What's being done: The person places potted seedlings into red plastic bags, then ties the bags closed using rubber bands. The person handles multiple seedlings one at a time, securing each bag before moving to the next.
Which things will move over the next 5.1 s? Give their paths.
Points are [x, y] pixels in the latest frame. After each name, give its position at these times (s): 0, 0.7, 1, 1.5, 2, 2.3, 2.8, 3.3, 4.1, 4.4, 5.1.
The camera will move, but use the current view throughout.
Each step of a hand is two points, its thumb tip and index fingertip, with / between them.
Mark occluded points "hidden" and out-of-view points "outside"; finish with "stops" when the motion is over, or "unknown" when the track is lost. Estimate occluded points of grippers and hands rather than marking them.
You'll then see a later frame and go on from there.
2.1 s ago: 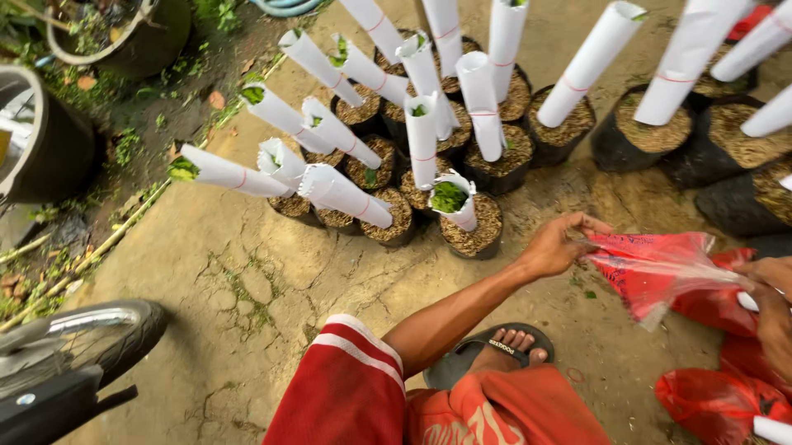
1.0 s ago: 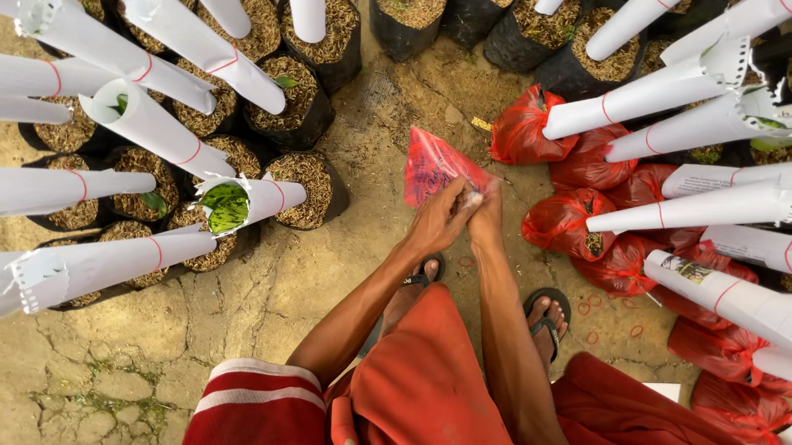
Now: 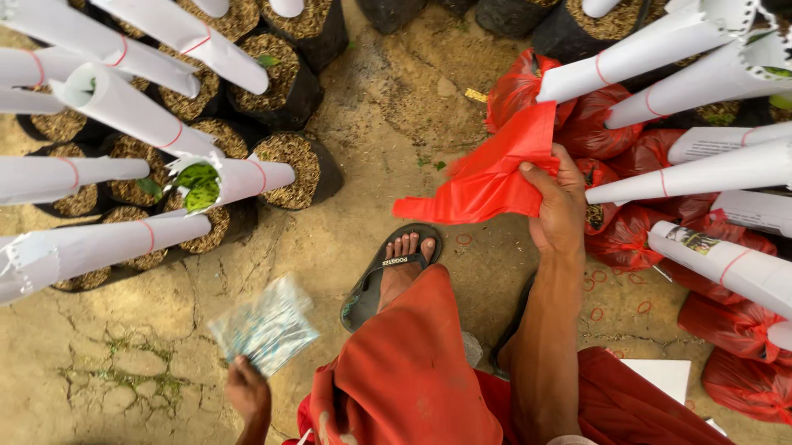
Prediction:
clear plastic wrapper: [264, 326] [220, 360] stops
red plastic bag: [493, 173] [434, 170] [463, 115] [495, 111] [497, 111] [491, 99] [495, 88] [462, 106] [401, 186] [332, 237] [381, 222]
loose bunch of red plastic bags: hidden hidden hidden [424, 70] [479, 59] hidden hidden hidden [366, 196] [283, 273] [242, 360]
left hand: [241, 356]/[252, 363] [385, 241]/[369, 208] [419, 137]/[452, 149] [396, 98]/[411, 98] [459, 106]/[478, 110] [465, 103]/[480, 112] [462, 95]/[468, 116] [425, 112]/[434, 122] [367, 205]/[378, 210] [285, 265]/[294, 268] [321, 214]/[349, 207]
right hand: [523, 167]/[528, 146] [460, 176]/[457, 164] [431, 190]/[432, 161] [525, 135]/[547, 119] [457, 134]/[478, 104] [480, 123]/[506, 93] [483, 121]/[491, 131] [460, 144]/[463, 153] [382, 204]/[394, 205] [322, 235]/[330, 240] [385, 211]/[379, 216]

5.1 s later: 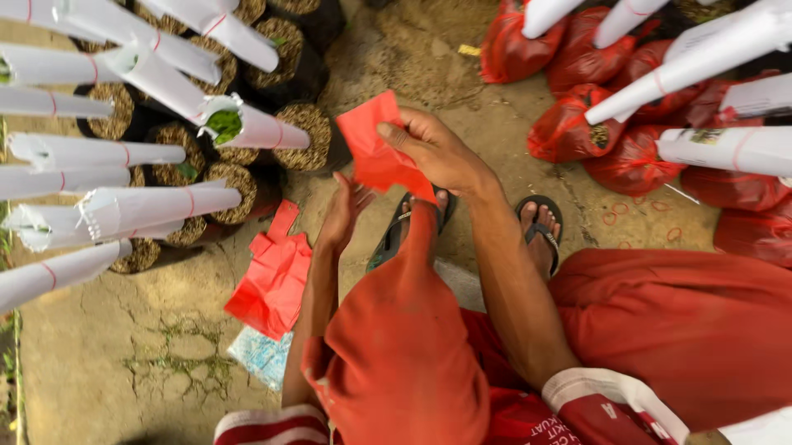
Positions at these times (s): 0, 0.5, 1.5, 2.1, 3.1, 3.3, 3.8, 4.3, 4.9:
red plastic bag: [381, 146] [451, 116] [619, 207] [635, 192] [576, 166] [546, 176] [536, 186] [574, 177] [638, 247]
flat pack of red bags: hidden [791, 423] [724, 410] outside outside stops
paper-wrapped seedling in red bag: [575, 124] [575, 124] [575, 124] [575, 124] [575, 124] [575, 124] [575, 124] [614, 152] [725, 248]
paper-wrapped seedling in red bag: [634, 161] [634, 161] [634, 161] [634, 161] [634, 161] [634, 161] [634, 161] [634, 161] [750, 284]
paper-wrapped seedling in red bag: [730, 183] [730, 183] [730, 183] [730, 183] [730, 183] [730, 183] outside outside hidden
left hand: [338, 177]/[364, 172] [376, 138]/[371, 157] [651, 216]/[631, 193] [654, 204]/[629, 175] [608, 188]/[599, 171] [596, 200]/[582, 185] [598, 185]/[577, 173] [638, 194]/[624, 124] [694, 271]/[693, 220]
right hand: [383, 132]/[380, 142] [530, 59]/[567, 37] [637, 335]/[679, 333] [561, 372]/[590, 385] [663, 391]/[678, 399] [721, 278]/[773, 328] outside [777, 209]/outside outside

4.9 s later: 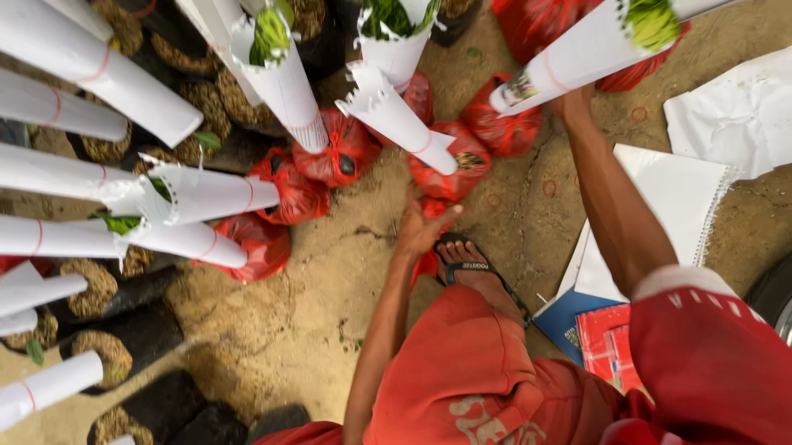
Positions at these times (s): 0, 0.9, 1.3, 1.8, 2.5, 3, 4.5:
red plastic bag: [427, 253] [481, 220] [385, 221] [375, 227] [418, 202] [468, 171] [483, 207]
paper-wrapped seedling in red bag: [251, 247] [251, 247] [251, 247] [251, 247] [251, 247] [251, 247] [609, 137]
paper-wrapped seedling in red bag: [291, 189] [291, 189] [291, 189] [291, 189] [291, 189] [291, 189] [535, 123]
paper-wrapped seedling in red bag: [337, 148] [337, 148] [337, 148] [326, 147] [485, 104] [488, 70] [430, 63]
paper-wrapped seedling in red bag: [448, 161] [556, 79] stops
paper-wrapped seedling in red bag: [501, 117] [618, 22] [618, 22] [618, 22] hidden hidden hidden
paper-wrapped seedling in red bag: [406, 101] [406, 101] [406, 101] [409, 153] [623, 97] [640, 66] [666, 53]
left hand: [460, 212]/[416, 180] [504, 168]/[486, 136] [352, 190]/[320, 203] [363, 152]/[293, 161] [491, 145]/[439, 101] [487, 105]/[435, 72] [528, 167]/[498, 116]
right hand: [542, 63]/[565, 38] [595, 98]/[624, 86] [368, 177]/[403, 88] [415, 194]/[438, 162] [612, 122]/[683, 100] [644, 85]/[702, 62] [581, 143]/[644, 141]

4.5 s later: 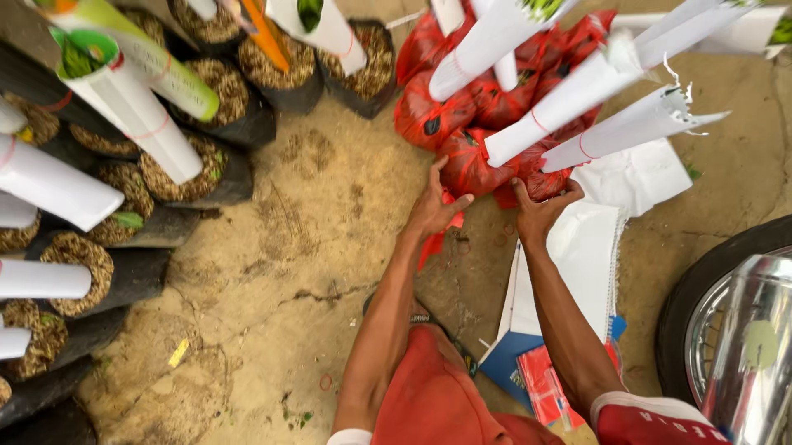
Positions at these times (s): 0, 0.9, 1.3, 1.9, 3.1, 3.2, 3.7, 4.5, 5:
red plastic bag: [437, 235] [139, 408] outside outside [219, 328] [225, 340] [230, 308] [234, 310] [255, 321]
paper-wrapped seedling in black pot: [363, 68] [363, 68] [363, 68] [363, 68] [363, 68] [363, 68] [363, 68] [311, 85] [186, 287]
paper-wrapped seedling in red bag: [540, 173] [494, 146] stops
paper-wrapped seedling in red bag: [476, 161] [427, 149] stops
left hand: [473, 197]/[444, 154] [100, 433]/[142, 412] outside outside [198, 352]/[182, 349] [185, 351]/[181, 341] [191, 326]/[165, 323] [216, 333]/[202, 312] [226, 328]/[214, 307]
right hand: [517, 177]/[567, 174] [212, 408]/[188, 387] [165, 443]/[169, 433] outside/[159, 423] [243, 314]/[235, 312] [233, 311]/[233, 305] [236, 278]/[242, 281] [334, 75]/[333, 82] [252, 253]/[240, 258]

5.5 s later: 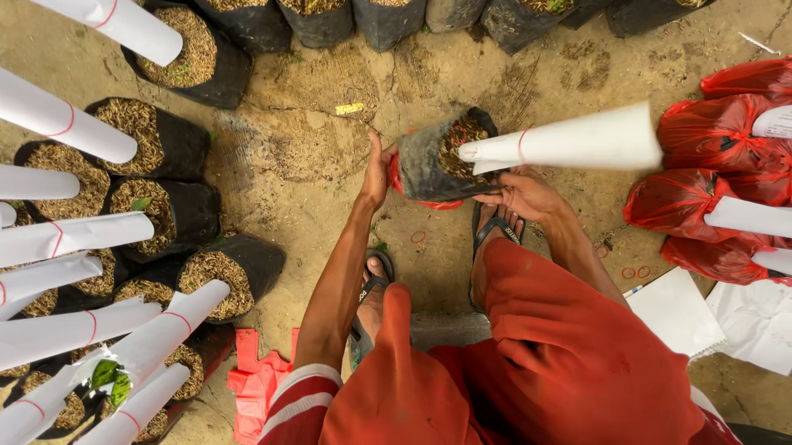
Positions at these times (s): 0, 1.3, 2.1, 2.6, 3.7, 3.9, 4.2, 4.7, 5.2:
red plastic bag: [408, 183] [414, 134] [406, 126] [405, 135] [440, 137] [441, 141] [437, 142] [416, 139] [430, 141]
paper-wrapped seedling in black pot: [450, 156] [461, 119] [449, 133] [447, 138] [423, 180] [423, 185] [420, 186] [414, 185] [411, 187]
left hand: [371, 136]/[409, 142] [451, 174]/[442, 162] [402, 118]/[410, 119] [408, 152]/[398, 135] [437, 128]/[428, 134] [438, 142]/[422, 135] [438, 120]/[416, 130] [415, 142]/[413, 133] [414, 131]/[423, 111]
right hand: [498, 179]/[481, 174] [487, 154]/[468, 154] [474, 164]/[463, 154] [481, 175]/[478, 159] [464, 201]/[486, 191] [462, 204]/[482, 195] [461, 202]/[482, 192] [456, 200]/[479, 193] [450, 191]/[470, 188]

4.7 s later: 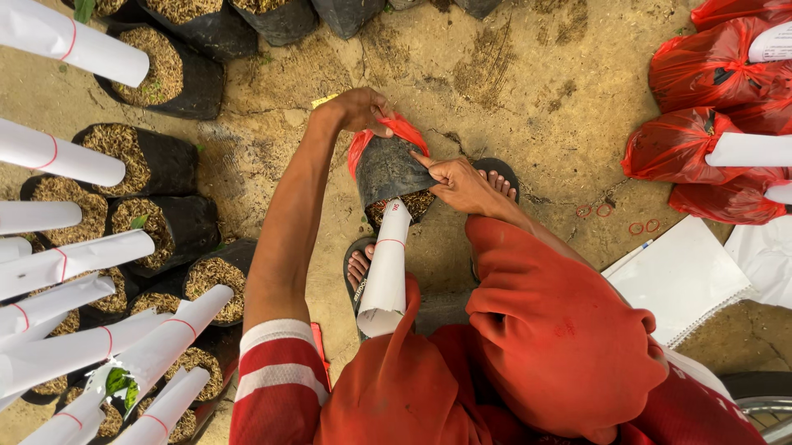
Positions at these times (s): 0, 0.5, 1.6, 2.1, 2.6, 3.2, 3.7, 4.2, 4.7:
red plastic bag: [390, 132] [402, 133] [373, 132] [365, 180] [361, 160] [387, 150] [397, 182] [398, 179] [415, 193]
paper-wrapped seedling in black pot: [396, 179] [394, 180] [397, 164] [382, 156] [398, 165] [404, 179] [392, 164] [396, 157] [403, 174]
left hand: [389, 135]/[386, 127] [384, 125]/[390, 104] [391, 213]/[391, 206] [355, 194]/[363, 196] [363, 184]/[356, 187] [366, 201]/[348, 202] [347, 167]/[353, 175] [369, 173]/[356, 161] [355, 197]/[357, 189]
right hand: [437, 189]/[457, 179] [431, 181]/[449, 175] [417, 136]/[420, 139] [422, 143]/[423, 141] [439, 138]/[442, 143] [433, 163]/[440, 159] [437, 146]/[443, 132] [444, 152]/[447, 128] [425, 169]/[442, 159]

